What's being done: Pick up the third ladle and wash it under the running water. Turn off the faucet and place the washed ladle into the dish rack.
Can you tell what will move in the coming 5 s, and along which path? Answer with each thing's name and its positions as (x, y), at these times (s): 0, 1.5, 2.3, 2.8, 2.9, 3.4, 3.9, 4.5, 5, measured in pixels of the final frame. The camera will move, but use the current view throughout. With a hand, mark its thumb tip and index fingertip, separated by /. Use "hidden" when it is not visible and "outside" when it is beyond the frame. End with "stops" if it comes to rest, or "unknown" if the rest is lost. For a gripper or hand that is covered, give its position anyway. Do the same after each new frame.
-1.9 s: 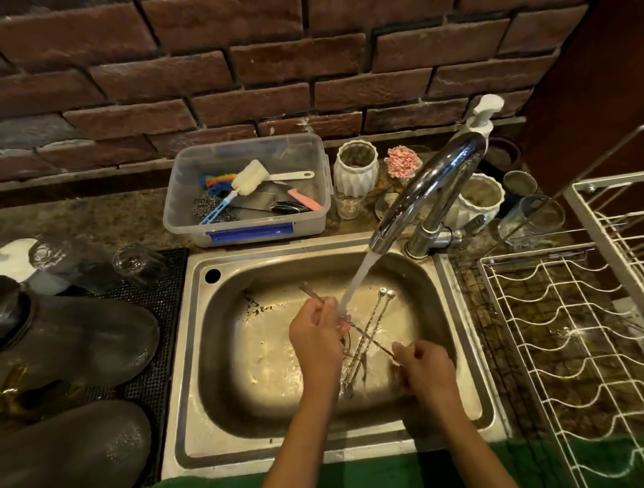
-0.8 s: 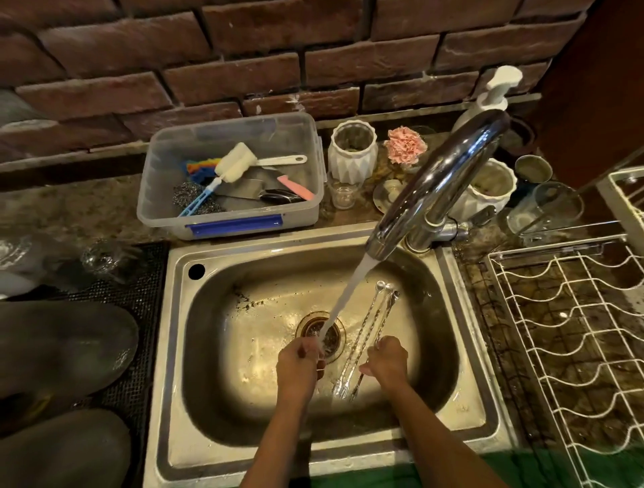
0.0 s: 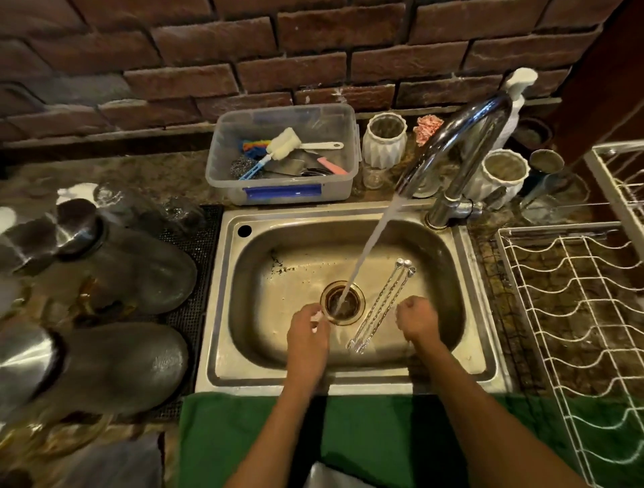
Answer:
twisted metal bar spoon (ladle): (387, 310) (387, 310) (387, 312) (386, 310) (389, 309) (423, 320) outside outside outside
left hand: (324, 317)/(324, 306) (337, 380)/(321, 347) (335, 377)/(317, 349) (334, 377)/(314, 349) (334, 378)/(315, 350) (336, 380)/(318, 351) (476, 411)/(439, 360) (493, 403)/(447, 353) (489, 401)/(443, 354)
right hand: (404, 306)/(397, 313) (494, 186)/(483, 192) (387, 307)/(392, 304) (391, 304)/(395, 301) (393, 302)/(394, 301) (430, 306)/(425, 310) outside outside outside

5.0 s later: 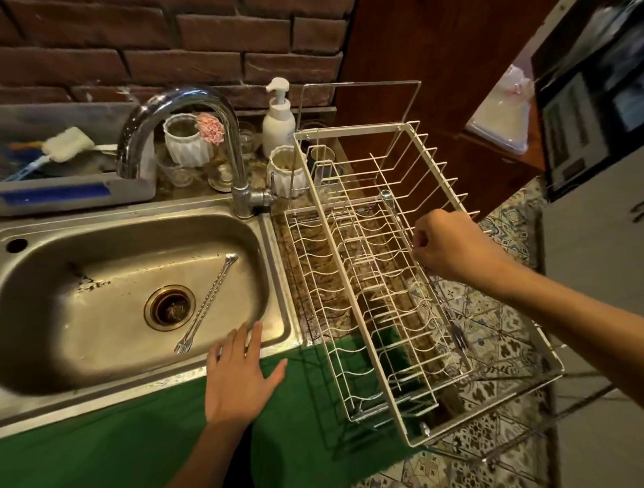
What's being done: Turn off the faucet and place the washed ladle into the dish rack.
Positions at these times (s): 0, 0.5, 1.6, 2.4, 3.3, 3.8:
twisted metal bar spoon (ladle): (209, 304) (209, 304) (214, 296) (207, 283) (408, 232) (413, 270)
left hand: (283, 357)/(253, 328) (284, 355)/(254, 330) (268, 342)/(262, 340) (281, 353)/(259, 331) (282, 353)/(254, 327) (282, 352)/(254, 325)
right hand: (419, 248)/(419, 251) (412, 229)/(420, 237) (213, 288)/(219, 286) (218, 279)/(215, 264) (405, 222)/(404, 222) (407, 248)/(406, 250)

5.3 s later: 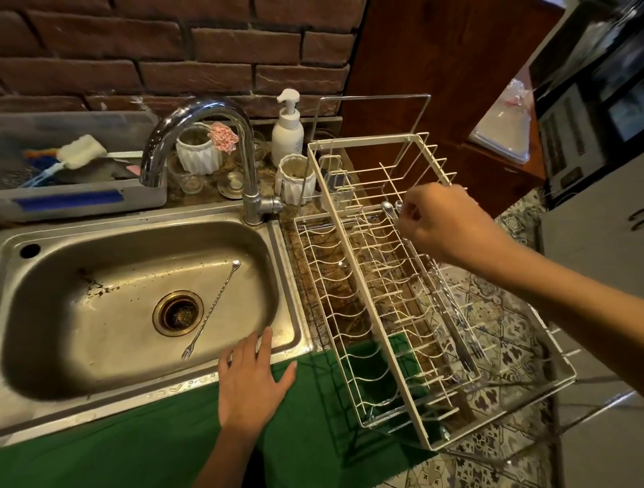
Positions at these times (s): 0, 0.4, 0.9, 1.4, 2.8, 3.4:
twisted metal bar spoon (ladle): (211, 309) (211, 309) (211, 309) (212, 300) (419, 276) (411, 284)
left hand: (293, 359)/(264, 335) (294, 360)/(267, 348) (292, 362)/(272, 338) (294, 371)/(274, 350) (294, 358)/(264, 334) (292, 362)/(264, 340)
right hand: (396, 221)/(402, 226) (223, 214)/(226, 216) (225, 294)/(228, 290) (213, 292)/(220, 285) (411, 252)/(410, 252) (411, 257)/(407, 264)

